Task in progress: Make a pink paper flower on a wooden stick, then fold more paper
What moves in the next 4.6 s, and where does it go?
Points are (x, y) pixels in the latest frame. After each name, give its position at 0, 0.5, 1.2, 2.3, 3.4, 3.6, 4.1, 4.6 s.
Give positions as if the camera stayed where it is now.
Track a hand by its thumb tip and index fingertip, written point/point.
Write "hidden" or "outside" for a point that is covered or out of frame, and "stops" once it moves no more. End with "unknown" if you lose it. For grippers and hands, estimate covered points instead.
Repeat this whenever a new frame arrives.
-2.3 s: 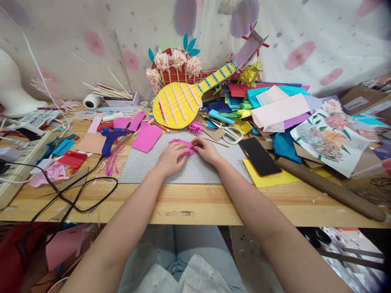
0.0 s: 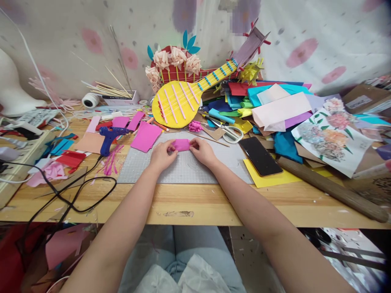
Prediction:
left hand: (176, 151)/(176, 141) (175, 147)/(172, 137) (175, 146)/(178, 147) (173, 148)/(174, 145) (175, 144)/(173, 136) (178, 148)/(176, 137) (184, 139)/(186, 142) (184, 151)/(182, 145)
right hand: (191, 148)/(189, 145) (191, 147)/(189, 143) (190, 146)/(188, 146) (193, 147)/(189, 145) (202, 143)/(198, 141) (201, 143)/(197, 141) (191, 146)/(189, 140) (194, 145)/(190, 145)

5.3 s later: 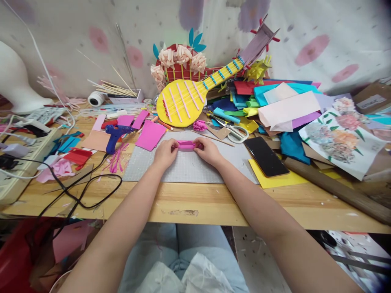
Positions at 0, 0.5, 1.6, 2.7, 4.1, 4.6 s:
left hand: (176, 149)/(179, 147) (179, 145)/(177, 141) (178, 146)/(176, 139) (179, 147)/(182, 146) (185, 140)/(181, 142) (184, 150)/(182, 148)

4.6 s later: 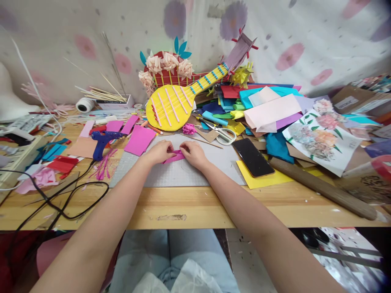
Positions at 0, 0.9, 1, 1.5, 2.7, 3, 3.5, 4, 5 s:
folded pink paper with pointed ends: (175, 156) (173, 152) (173, 153) (173, 154) (169, 143) (168, 145) (168, 146) stops
left hand: (174, 154)/(172, 152) (169, 151)/(170, 148) (169, 150)/(170, 150) (166, 153)/(168, 153) (168, 142)/(167, 143) (167, 141)/(166, 143) (166, 142)/(166, 145) (173, 147)/(168, 146) (170, 146)/(165, 145)
right hand: (181, 148)/(180, 149) (179, 152)/(178, 150) (178, 153)/(178, 151) (182, 153)/(179, 153) (174, 149)/(176, 144) (173, 150)/(176, 145) (173, 152)/(177, 147) (170, 152)/(174, 153) (175, 153)/(183, 154)

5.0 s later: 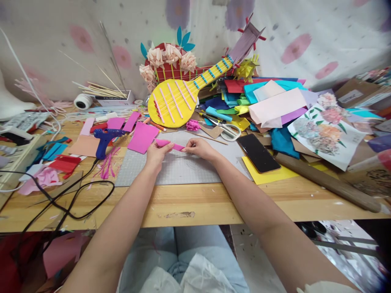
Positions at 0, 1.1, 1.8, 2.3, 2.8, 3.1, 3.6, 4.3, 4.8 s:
left hand: (175, 143)/(169, 142) (170, 139)/(167, 141) (171, 139)/(169, 141) (170, 139)/(167, 141) (172, 141)/(170, 140) (167, 139)/(168, 140) (157, 135)/(165, 140) (177, 145)/(172, 143) (167, 142)/(163, 141)
right hand: (180, 150)/(188, 150) (178, 151)/(184, 154) (177, 148)/(186, 151) (180, 149)/(188, 152) (177, 152)/(181, 156) (178, 151)/(183, 156) (179, 152)/(184, 156) (177, 147)/(177, 151) (183, 145)/(188, 150)

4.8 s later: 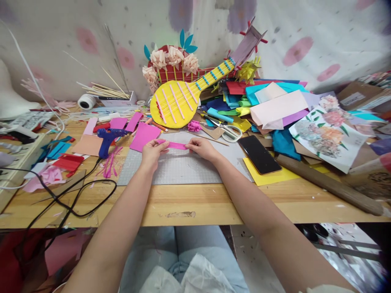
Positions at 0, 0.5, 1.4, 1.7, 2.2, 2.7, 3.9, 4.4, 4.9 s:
folded pink paper with pointed ends: (174, 145) (177, 146) (176, 144) (177, 144) (177, 145) (177, 135) stops
rectangular pink paper strip: hidden hidden hidden hidden hidden hidden (146, 136) (150, 134) (158, 124)
left hand: (169, 142)/(165, 141) (172, 143)/(169, 142) (174, 146)/(165, 139) (172, 144)/(165, 139) (168, 143)/(160, 139) (158, 132)/(150, 123) (147, 142)/(146, 144) (155, 142)/(152, 141) (157, 133)/(157, 132)
right hand: (185, 146)/(189, 150) (182, 150)/(183, 143) (186, 149)/(189, 146) (187, 148)/(190, 146) (189, 145)/(191, 143) (198, 138)/(198, 138) (198, 142)/(196, 141) (198, 142)/(196, 141) (197, 141)/(195, 136)

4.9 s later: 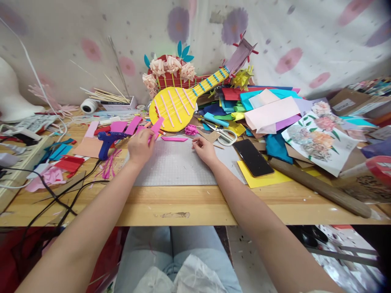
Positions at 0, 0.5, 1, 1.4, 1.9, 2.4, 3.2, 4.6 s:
rectangular pink paper strip: (156, 128) (179, 152) (177, 151) (177, 152) (177, 153) (177, 152) (176, 152) (171, 153)
left hand: (155, 137)/(156, 136) (174, 159)/(172, 154) (166, 152)/(163, 147) (167, 153)/(162, 145) (167, 153)/(162, 144) (167, 153)/(167, 153) (175, 155)/(168, 153) (165, 156)/(161, 151)
right hand: (193, 144)/(192, 139) (188, 154)/(188, 155) (185, 150)/(188, 143) (188, 147)/(189, 141) (188, 147)/(190, 143) (187, 147)/(188, 146) (182, 151)/(188, 145) (183, 152)/(178, 149)

